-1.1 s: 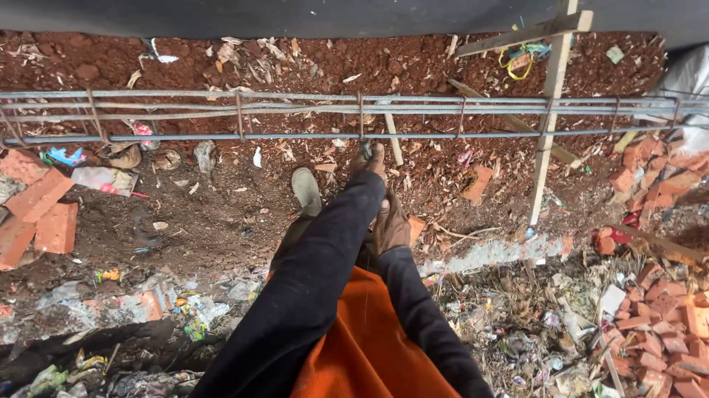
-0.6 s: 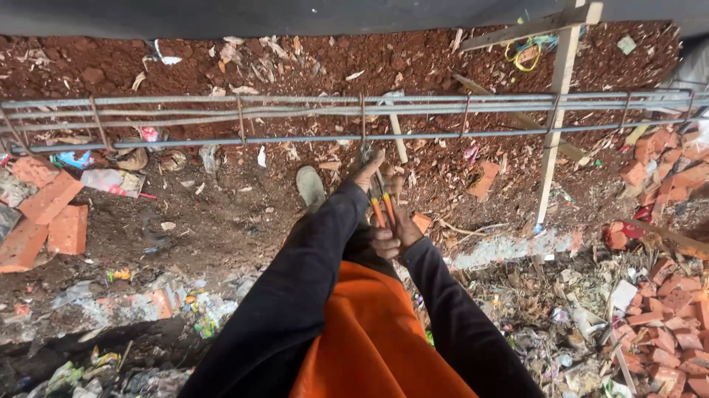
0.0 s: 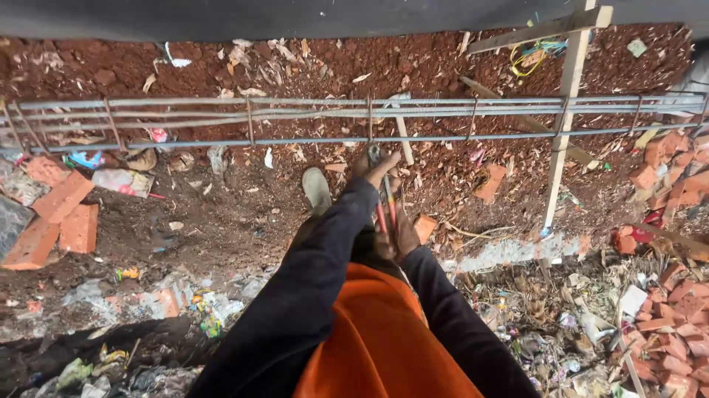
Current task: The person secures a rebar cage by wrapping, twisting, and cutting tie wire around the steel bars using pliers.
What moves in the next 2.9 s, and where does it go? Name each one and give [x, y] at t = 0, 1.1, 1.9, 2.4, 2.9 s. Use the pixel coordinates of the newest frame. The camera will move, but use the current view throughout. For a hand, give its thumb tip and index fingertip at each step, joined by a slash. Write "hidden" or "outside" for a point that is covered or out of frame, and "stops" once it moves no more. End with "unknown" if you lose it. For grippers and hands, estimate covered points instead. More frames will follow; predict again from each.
orange-handled pliers: [383, 190] [385, 194] [393, 203] [342, 165] [314, 145]
left hand: [395, 152]/[388, 159] [392, 154]/[380, 156] [389, 160]/[379, 157] [273, 113]/[276, 104] [207, 62]/[225, 63]
right hand: [394, 211]/[394, 215] [400, 202]/[381, 222] [396, 200]/[384, 178] [400, 216]/[383, 212] [413, 161]/[408, 180]

